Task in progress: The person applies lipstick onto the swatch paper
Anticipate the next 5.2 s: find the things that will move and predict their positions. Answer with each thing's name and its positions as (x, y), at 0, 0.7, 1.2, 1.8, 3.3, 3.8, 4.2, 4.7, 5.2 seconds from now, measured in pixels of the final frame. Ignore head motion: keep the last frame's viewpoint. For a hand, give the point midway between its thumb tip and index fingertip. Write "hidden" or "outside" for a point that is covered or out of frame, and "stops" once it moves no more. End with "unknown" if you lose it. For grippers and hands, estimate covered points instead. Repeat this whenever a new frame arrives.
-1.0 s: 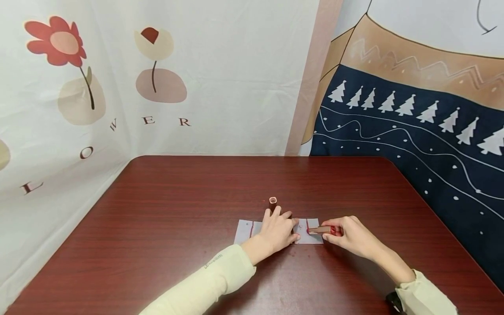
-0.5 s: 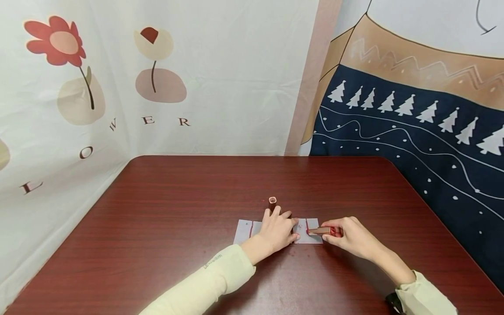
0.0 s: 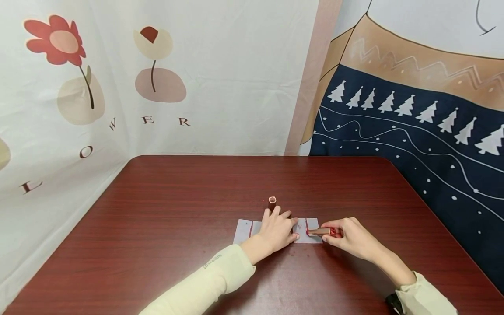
rose-gold lipstick tube: (324, 232) (324, 233) (324, 234) (325, 236) (325, 239) (325, 240) (325, 241) (325, 243) (330, 239)

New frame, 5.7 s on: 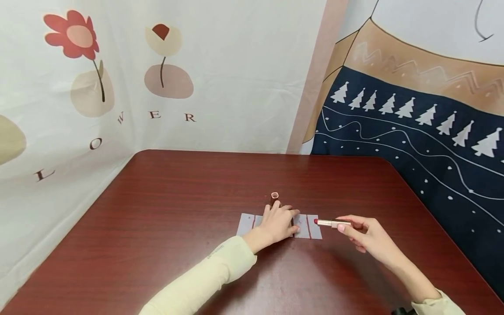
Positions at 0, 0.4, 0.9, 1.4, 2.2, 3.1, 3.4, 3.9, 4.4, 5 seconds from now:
rose-gold lipstick tube: (333, 224) (323, 214) (294, 212) (292, 213) (291, 215) (290, 215) (290, 216) (292, 215) (301, 221) (311, 214)
left hand: (293, 222) (303, 219) (295, 205) (293, 202) (290, 203) (289, 203) (289, 205) (284, 206) (281, 206) (272, 198)
right hand: (329, 226) (321, 220) (297, 221) (293, 218) (291, 223) (291, 220) (292, 224) (295, 225) (305, 227) (311, 220)

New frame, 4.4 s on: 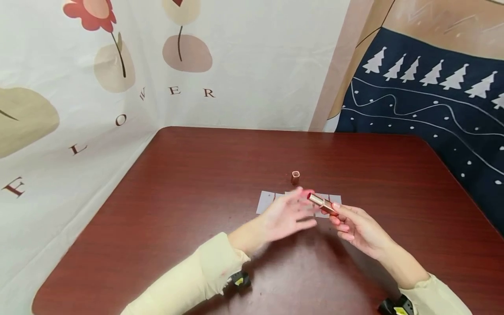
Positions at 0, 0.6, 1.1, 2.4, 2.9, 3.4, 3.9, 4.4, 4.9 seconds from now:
rose-gold lipstick tube: (322, 204) (333, 197) (341, 187) (327, 194) (303, 178) (303, 183) stops
rose-gold lipstick cap: (295, 178) (292, 176) (303, 191) (311, 183) (302, 168) (305, 174) stops
left hand: (301, 187) (291, 180) (298, 198) (305, 187) (295, 174) (299, 180) (298, 178) (279, 174) (260, 192)
right hand: (325, 211) (332, 203) (340, 189) (319, 196) (331, 205) (330, 211) (330, 211) (343, 199) (340, 197)

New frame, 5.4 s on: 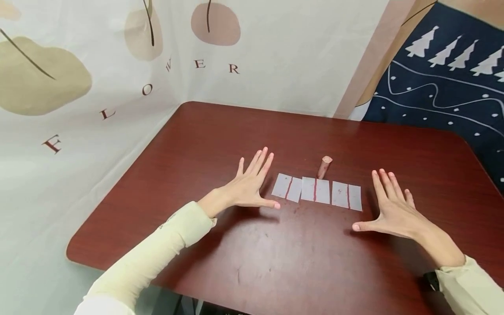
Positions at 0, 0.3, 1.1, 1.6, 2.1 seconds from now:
left hand: (270, 179) (273, 183) (294, 205) unknown
right hand: (359, 197) (355, 196) (334, 208) (315, 216) unknown

